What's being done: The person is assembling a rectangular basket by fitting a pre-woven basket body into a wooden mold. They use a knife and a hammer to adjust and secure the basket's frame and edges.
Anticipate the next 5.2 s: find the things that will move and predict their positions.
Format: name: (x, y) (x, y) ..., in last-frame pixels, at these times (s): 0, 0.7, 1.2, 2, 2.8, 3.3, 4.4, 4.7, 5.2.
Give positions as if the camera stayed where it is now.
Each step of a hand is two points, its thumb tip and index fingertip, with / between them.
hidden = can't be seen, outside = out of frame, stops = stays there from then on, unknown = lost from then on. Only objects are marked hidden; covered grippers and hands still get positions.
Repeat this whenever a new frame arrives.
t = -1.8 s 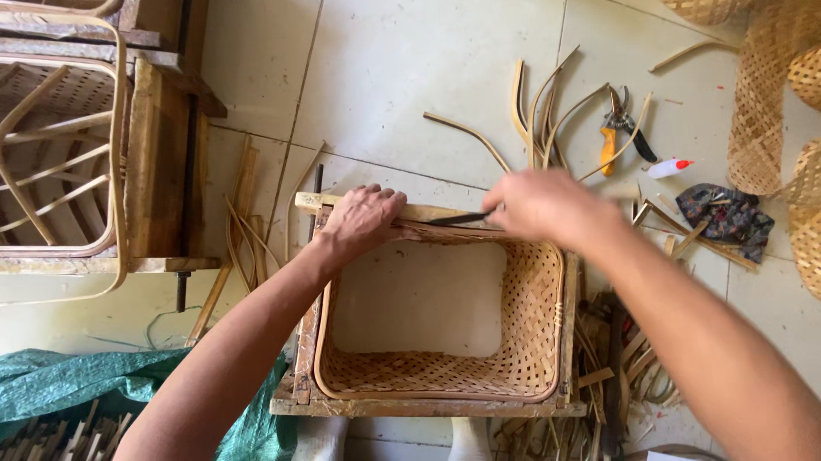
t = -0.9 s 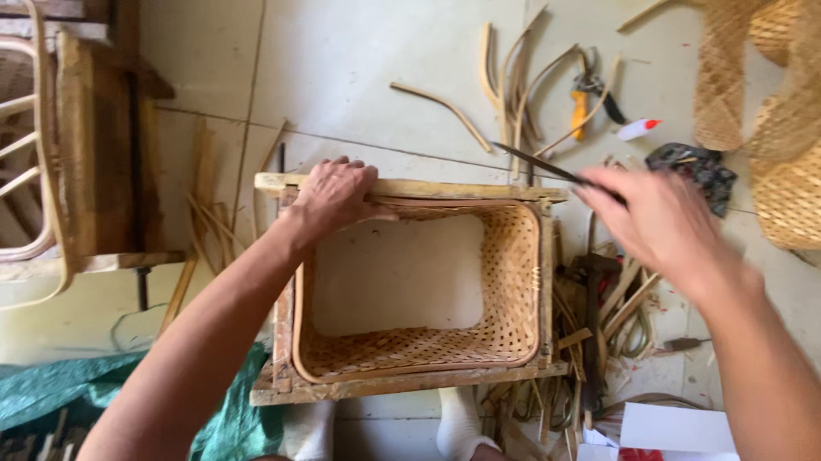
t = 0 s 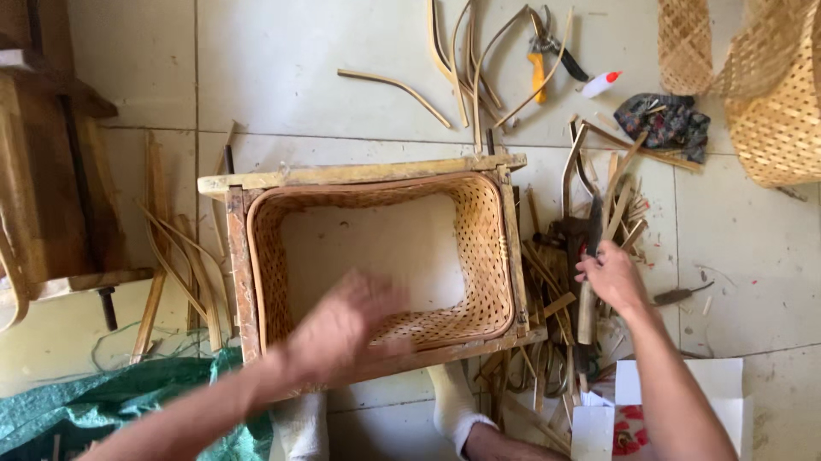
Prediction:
knife with dark blade and wooden handle: (591, 262) (587, 294) hidden hidden (640, 306) stops
green-handled scissors: hidden hidden hidden hidden hidden hidden hidden (538, 398) (460, 349)
dark hammer: (573, 275) (573, 275) (595, 287) (699, 292) (663, 301) (601, 306) (569, 279) stops
left hand: (400, 351)/(399, 300) (376, 381)/(392, 335) (336, 384)/(346, 345) (324, 378)/(334, 340) (325, 364)/(336, 321) (337, 380)/(351, 339) (351, 393)/(357, 348) stops
right hand: (589, 261)/(591, 259) (580, 275)/(592, 265) (584, 268)/(604, 252) (604, 313)/(619, 302) (608, 363)/(605, 357) (585, 381)/(597, 363) (575, 424)/(584, 415) (523, 413)/(528, 371) (455, 371)/(466, 336)

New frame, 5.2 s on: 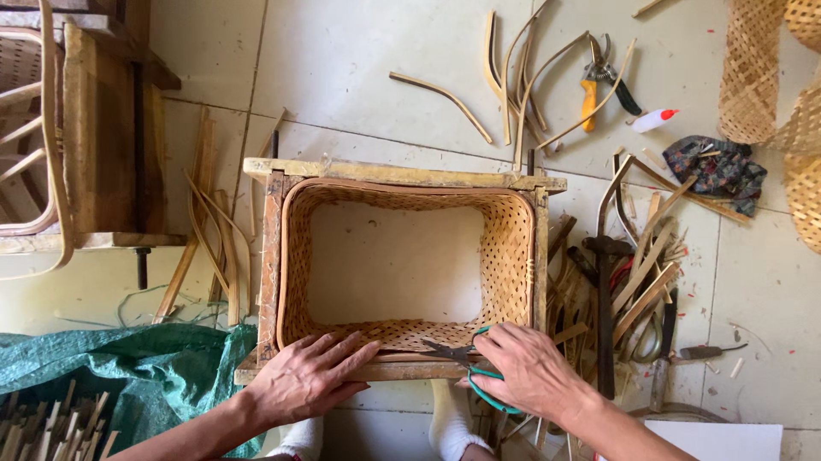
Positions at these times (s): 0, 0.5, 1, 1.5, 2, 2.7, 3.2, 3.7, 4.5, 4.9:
green-handled scissors: (475, 362) (466, 356) (456, 353) (451, 353) (459, 350) (452, 351) (479, 326) (565, 247) (572, 313) (572, 313)
left hand: (363, 388)/(374, 340) (363, 388)/(375, 338) (362, 387)/(374, 337) (361, 386)/(372, 337) (360, 384)/(372, 336) (357, 383)/(370, 337) (355, 377)/(364, 327) (330, 341)/(351, 295) (400, 193)/(373, 165) (389, 185)/(368, 160)
right hand: (467, 384)/(483, 351) (457, 374)/(482, 354) (446, 378)/(469, 347) (444, 374)/(466, 348) (450, 373)/(470, 338) (441, 370)/(469, 344) (469, 345)/(494, 328) (547, 246)/(574, 264) (587, 295)/(599, 299) (418, 188)/(425, 148)

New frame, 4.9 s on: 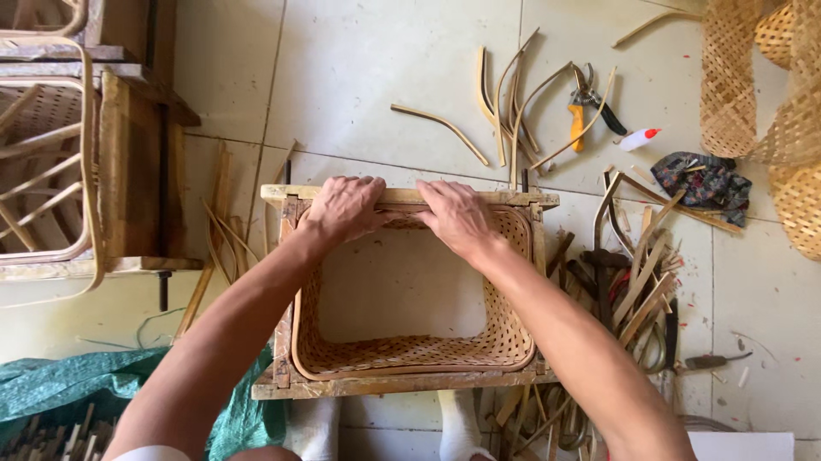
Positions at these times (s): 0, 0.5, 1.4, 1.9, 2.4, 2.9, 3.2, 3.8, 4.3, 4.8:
wooden mold with woven rectangular basket: (409, 288) (412, 290) (432, 219) (446, 223) (470, 227) (409, 280) (423, 281) stops
green-handled scissors: (578, 329) (578, 329) (578, 329) (578, 329) (578, 329) (578, 329) (585, 339) (602, 369) (516, 391) (509, 377)
left hand: (392, 216)/(371, 196) (392, 215)/(368, 195) (371, 201)/(347, 203) (395, 318)/(373, 287) (385, 260)/(400, 222) (381, 375)/(384, 339) (408, 375)/(402, 353) (402, 362)/(399, 356) (397, 362)/(392, 361) (395, 360)/(392, 357)
right hand: (419, 218)/(423, 180) (501, 311)/(505, 310) (531, 232)/(530, 223) (495, 149)/(531, 127) (422, 342)/(442, 301) (519, 384)/(538, 327) (592, 325)/(592, 320) (583, 369)/(600, 365) (509, 410)/(523, 373) (503, 398)/(517, 365)

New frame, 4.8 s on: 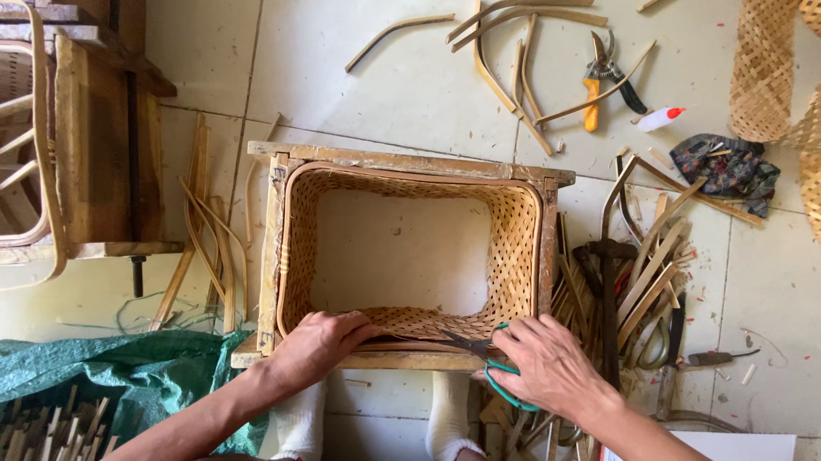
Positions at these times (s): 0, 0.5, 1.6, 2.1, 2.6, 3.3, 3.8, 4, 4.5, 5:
green-handled scissors: (491, 356) (484, 350) (469, 346) (451, 344) (445, 345) (439, 343) (428, 345) (441, 324) (440, 337) (434, 342)
left hand: (371, 335)/(369, 331) (368, 336)/(368, 332) (368, 337)/(359, 335) (329, 382)/(335, 346) (322, 374)/(331, 339) (318, 373)/(337, 335) (321, 373)/(335, 337) (322, 372)/(335, 337) (312, 375)/(313, 343) (314, 373)/(317, 341)
right hand: (482, 377)/(501, 344) (479, 368)/(501, 350) (465, 366)/(490, 344) (447, 370)/(462, 331) (438, 369)/(467, 344) (432, 368)/(463, 341) (425, 368)/(448, 340) (429, 338)/(448, 327) (430, 362)/(453, 318) (421, 361)/(443, 346)

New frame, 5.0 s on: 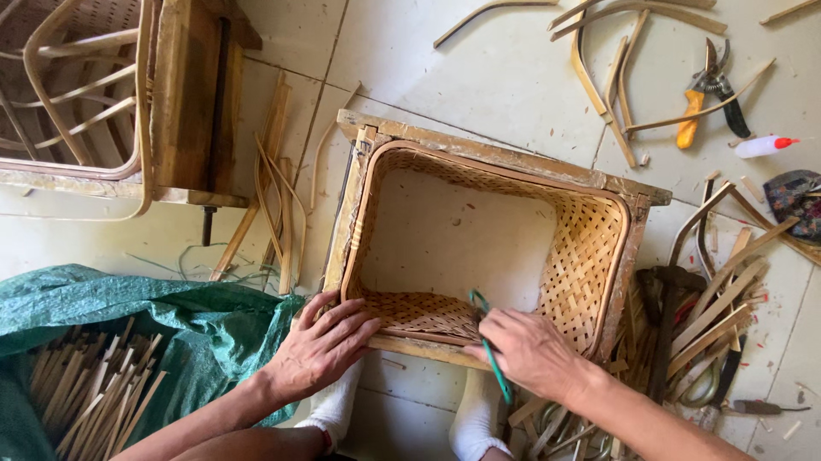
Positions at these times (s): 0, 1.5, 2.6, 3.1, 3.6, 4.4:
green-handled scissors: (488, 339) (519, 317) (493, 337) (478, 337) (473, 334) (467, 336)
left hand: (366, 347)/(376, 318) (406, 356)/(417, 315) (387, 347)/(403, 312) (374, 348)/(377, 311) stops
right hand: (469, 355)/(491, 343) (495, 330)/(517, 314) (478, 361)/(513, 335) (461, 367)/(493, 331) (458, 364)/(497, 336) (451, 366)/(485, 334)

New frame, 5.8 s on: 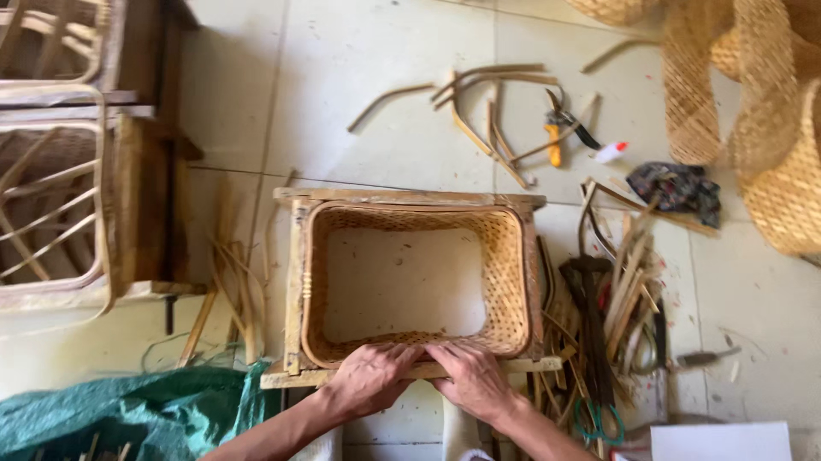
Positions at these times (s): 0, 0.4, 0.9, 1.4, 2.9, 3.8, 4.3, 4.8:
wooden mold with woven rectangular basket: (414, 284) (403, 285) (381, 281) (385, 278) (409, 274) (410, 279) (415, 272) (417, 273)
knife with dark blade and wooden handle: (661, 359) (661, 359) (661, 359) (661, 359) (680, 387) (607, 405) (585, 408) (572, 405)
left hand: (409, 387)/(416, 351) (397, 375)/(410, 348) (392, 382)/(412, 334) (402, 379)/(422, 334) (418, 375)/(440, 337) (439, 373)/(458, 345) (442, 373)/(453, 346) (416, 383)/(424, 337)
right hand: (444, 378)/(431, 347) (426, 375)/(417, 338) (596, 363)/(610, 351) (573, 390)/(572, 383) (672, 369)/(668, 364) (616, 413)/(572, 370) (591, 419)/(563, 375) (555, 416)/(542, 373)

